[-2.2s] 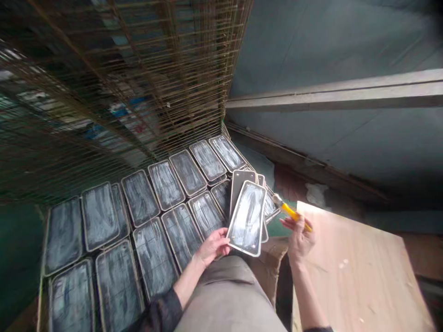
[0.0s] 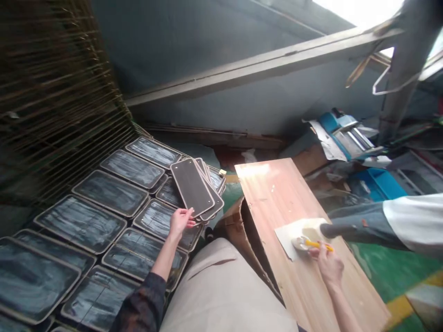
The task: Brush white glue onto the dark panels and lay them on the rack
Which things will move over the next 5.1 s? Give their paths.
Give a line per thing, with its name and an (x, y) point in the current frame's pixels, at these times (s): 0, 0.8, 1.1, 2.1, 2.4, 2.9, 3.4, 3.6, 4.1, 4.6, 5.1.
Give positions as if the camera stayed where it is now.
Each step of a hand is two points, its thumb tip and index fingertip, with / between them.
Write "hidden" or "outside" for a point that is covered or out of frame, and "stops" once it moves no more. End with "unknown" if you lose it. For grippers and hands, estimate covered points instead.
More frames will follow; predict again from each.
yellow-handled glue brush: (315, 244) (257, 208) (237, 196) (216, 191) (215, 192) (216, 191) (216, 193) (219, 196) (276, 216) (338, 259) (320, 248)
left hand: (195, 208)/(190, 213) (198, 207)/(196, 208) (204, 208)/(203, 207) (203, 208)/(198, 209) (201, 211)/(200, 210) (201, 210)/(202, 213) (193, 201)/(191, 204) (193, 205)/(194, 206) (204, 223)/(204, 225) (209, 241)/(207, 244) (209, 242)/(200, 252)

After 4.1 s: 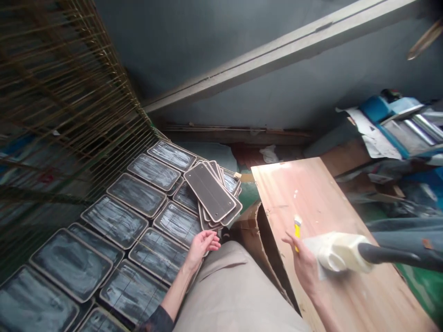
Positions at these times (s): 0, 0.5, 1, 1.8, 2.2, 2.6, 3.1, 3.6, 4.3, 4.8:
yellow-handled glue brush: (298, 232) (384, 296) (356, 275) (349, 282) (360, 290) (352, 295) (353, 294) (358, 300) (232, 186) (210, 167)
left hand: (215, 234)/(215, 234) (221, 252)/(219, 253) (221, 252)/(212, 261) (219, 258)/(221, 261) (220, 257)/(221, 257) (223, 257)/(224, 259) (226, 247)/(222, 248) (226, 235)/(222, 238) (217, 212)/(211, 219) (216, 217)/(210, 219)
right hand: (292, 245)/(288, 233) (402, 300)/(390, 293) (362, 274)/(357, 272) (353, 288)/(348, 282) (373, 297)/(372, 299) (363, 319)/(370, 315) (364, 317)/(369, 314) (365, 305)/(367, 305) (237, 191)/(232, 186) (214, 171)/(209, 168)

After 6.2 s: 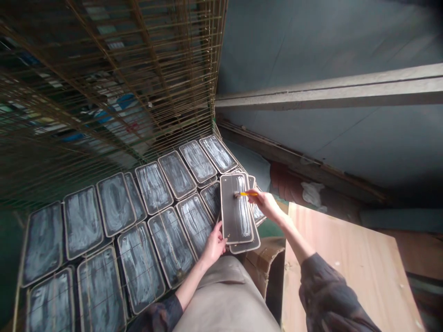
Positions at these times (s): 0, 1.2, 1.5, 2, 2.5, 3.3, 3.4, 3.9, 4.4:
yellow-handled glue brush: (246, 194) (237, 181) (231, 189) (232, 183) (236, 234) (247, 216) (248, 199) (255, 210) (266, 213)
left hand: (228, 237)/(222, 221) (226, 237)/(222, 222) (226, 238)/(222, 222) (225, 238)/(222, 222) (224, 239)/(221, 222) (225, 237)/(221, 222) (225, 237)/(221, 222) (226, 235)/(224, 229) (226, 225)/(228, 218)
right hand: (250, 196)/(246, 195) (238, 183)/(235, 182) (234, 193)/(230, 190) (236, 188)/(233, 186) (242, 237)/(237, 236) (253, 215)/(248, 214) (254, 202)/(249, 200) (261, 213)/(255, 209) (257, 230)/(253, 219)

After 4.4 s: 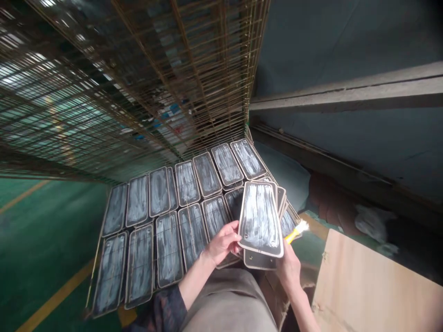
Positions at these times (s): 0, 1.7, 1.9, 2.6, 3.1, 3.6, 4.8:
yellow-handled glue brush: (293, 234) (289, 233) (287, 234) (296, 240) (299, 246) (298, 229) (272, 240)
dark panel with tan border: (260, 218) hidden (181, 182) stops
dark panel with tan border: (262, 257) (254, 230) (254, 231) (251, 230) (256, 225) (261, 221) (260, 221)
right hand: (280, 251)/(276, 237) (268, 241)/(274, 232) (268, 240)/(274, 233) (268, 240)/(276, 238) (271, 243)/(280, 240) (286, 250)/(279, 234) (275, 253)/(271, 244)

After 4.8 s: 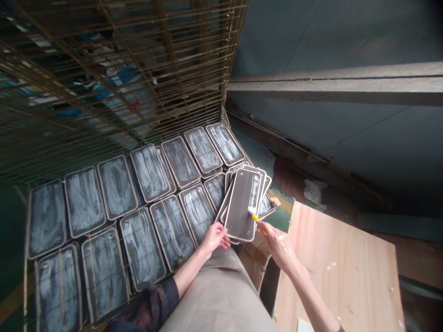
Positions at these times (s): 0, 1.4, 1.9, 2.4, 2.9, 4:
yellow-handled glue brush: (257, 219) (249, 203) (246, 179) (248, 198) (238, 216) (258, 203)
right hand: (261, 231)/(256, 223) (256, 212)/(251, 208) (250, 186)/(246, 182) (254, 203)/(249, 200) (243, 227)/(237, 221) (268, 202)/(263, 202)

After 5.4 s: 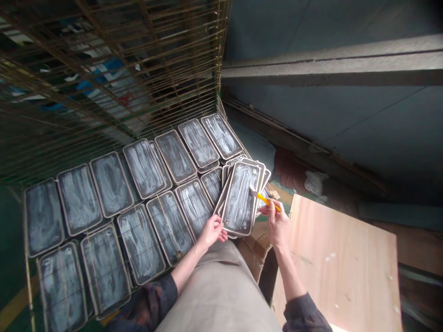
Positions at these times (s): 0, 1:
yellow-handled glue brush: (264, 199) (268, 228)
right hand: (272, 204)/(268, 201) (281, 238)/(274, 228)

